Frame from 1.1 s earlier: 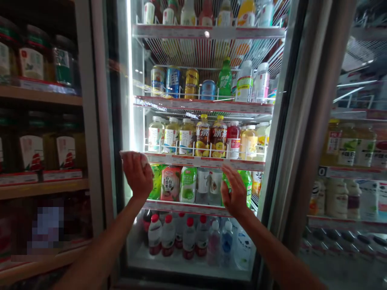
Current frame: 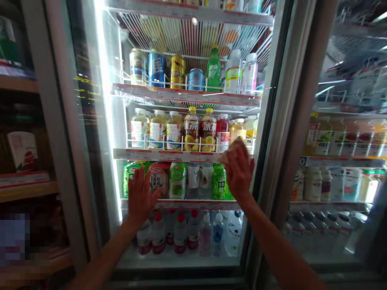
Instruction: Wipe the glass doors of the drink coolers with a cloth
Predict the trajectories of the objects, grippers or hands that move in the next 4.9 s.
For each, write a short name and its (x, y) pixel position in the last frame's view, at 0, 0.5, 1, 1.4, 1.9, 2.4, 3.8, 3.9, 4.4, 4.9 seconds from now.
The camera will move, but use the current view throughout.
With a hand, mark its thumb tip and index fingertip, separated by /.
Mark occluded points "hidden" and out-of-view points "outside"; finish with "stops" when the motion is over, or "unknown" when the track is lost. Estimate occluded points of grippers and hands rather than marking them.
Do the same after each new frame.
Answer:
small beige cleaning cloth: (234, 152) (245, 169) (187, 203) (153, 210) (114, 186) (101, 224) (211, 210) (219, 206) (251, 186) (237, 148)
left hand: (160, 187)/(149, 171) (162, 195)/(155, 180) (159, 210)/(156, 194) (134, 222)/(128, 206) (95, 227)/(85, 210) (82, 226)/(70, 209) (192, 215)/(196, 200) (195, 216)/(199, 201) (203, 206)/(208, 192) (180, 167)/(180, 152)
right hand: (224, 165)/(224, 152) (235, 186)/(240, 174) (195, 204)/(183, 198) (158, 217)/(145, 208) (118, 208)/(106, 196) (105, 229)/(94, 221) (217, 212)/(208, 205) (223, 208)/(215, 199) (244, 199)/(248, 188) (228, 163)/(229, 148)

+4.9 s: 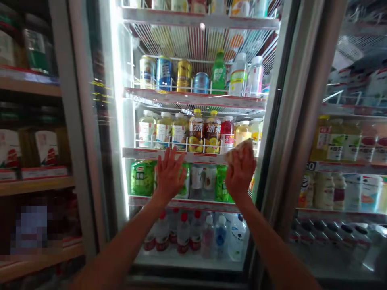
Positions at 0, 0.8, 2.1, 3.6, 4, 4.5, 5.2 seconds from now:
small beige cleaning cloth: (242, 151) (193, 146) (104, 120) (205, 133) (221, 136) (233, 131) (232, 145)
left hand: (184, 168)/(185, 153) (201, 163)/(201, 146) (141, 131)/(135, 116) (196, 139)/(201, 128) (214, 144)/(224, 134) (233, 151)/(243, 130) (194, 151)/(190, 131)
right hand: (232, 167)/(234, 152) (198, 162)/(199, 146) (238, 162)/(242, 148) (239, 166)/(242, 152) (243, 165)/(249, 151) (239, 160)/(245, 142) (231, 149)/(235, 133)

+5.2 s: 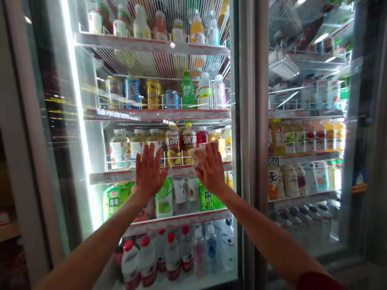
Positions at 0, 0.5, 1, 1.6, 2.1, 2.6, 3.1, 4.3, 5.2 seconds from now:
small beige cleaning cloth: (204, 155) (226, 165) (209, 135) (161, 161) (135, 130) (84, 136) (82, 139) (211, 123) (221, 199)
right hand: (204, 159)/(204, 144) (223, 169)/(224, 154) (198, 150)/(195, 134) (169, 161)/(157, 151) (135, 151)/(123, 139) (90, 148)/(73, 137) (92, 149)/(71, 141) (205, 141)/(202, 127) (220, 210)/(213, 201)

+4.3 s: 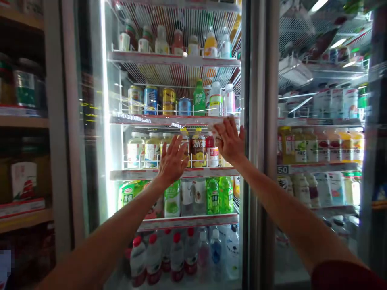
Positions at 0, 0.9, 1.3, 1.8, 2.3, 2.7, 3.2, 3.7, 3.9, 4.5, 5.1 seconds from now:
small beige cleaning cloth: (221, 130) (228, 204) (206, 227) (186, 226) (167, 227) (173, 225) (152, 219) (170, 216) (112, 217) (152, 207) (161, 200)
left hand: (187, 158)/(188, 145) (203, 230)/(206, 213) (185, 248)/(191, 231) (165, 249)/(167, 230) (146, 259)/(146, 239) (184, 236)/(178, 221) (162, 230)/(159, 218) (169, 227)/(173, 215) (133, 217)/(122, 207) (158, 217)/(155, 204) (166, 212)/(171, 201)
right hand: (215, 146)/(213, 134) (227, 215)/(220, 205) (211, 234)/(201, 228) (190, 233)/(179, 227) (169, 243)/(158, 237) (183, 232)/(179, 220) (202, 218)/(195, 208) (203, 219)/(198, 210) (204, 219)/(198, 210) (205, 219)/(200, 211) (207, 220)/(201, 213)

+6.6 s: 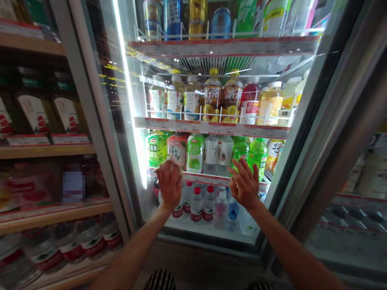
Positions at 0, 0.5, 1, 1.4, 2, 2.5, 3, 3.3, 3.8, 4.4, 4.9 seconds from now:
small beige cleaning cloth: (169, 170) (182, 171) (207, 176) (254, 212) (237, 173) (195, 190) (175, 202) (172, 179) (173, 177) (174, 176) (182, 177)
left hand: (178, 179)/(177, 167) (190, 182)/(190, 169) (183, 194)/(173, 179) (193, 201)/(183, 185) (189, 213)/(187, 197) (174, 211)/(168, 196) (168, 212)/(164, 196) (180, 189)/(174, 175) unknown
right hand: (233, 178)/(228, 170) (228, 181)/(223, 173) (206, 191)/(200, 183) (248, 217)/(240, 206) (226, 201)/(219, 192) (198, 206)/(189, 198) (177, 208)/(169, 200) (188, 199)/(184, 195) (215, 198)/(209, 190) stops

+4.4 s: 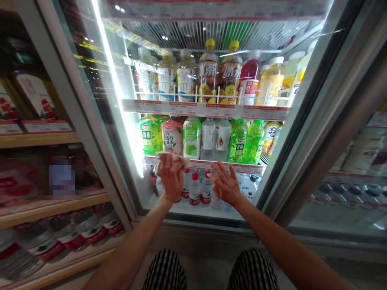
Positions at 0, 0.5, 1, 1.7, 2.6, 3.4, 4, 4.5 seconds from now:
small beige cleaning cloth: (172, 162) (180, 162) (182, 163) (144, 138) (204, 157) (216, 167) (216, 152) (259, 173)
left hand: (176, 171)/(174, 160) (178, 167)/(178, 157) (179, 169)/(185, 160) (155, 147)/(146, 135) (195, 160)/(202, 152) (205, 171)/(215, 163) (200, 171)/(198, 155) (202, 179)/(205, 165)
right hand: (215, 182)/(208, 176) (215, 181)/(209, 176) (215, 182)/(209, 177) (215, 182)/(209, 177) (216, 183)/(210, 178) (234, 189)/(226, 181) (213, 162)/(207, 153) (257, 183)/(249, 176)

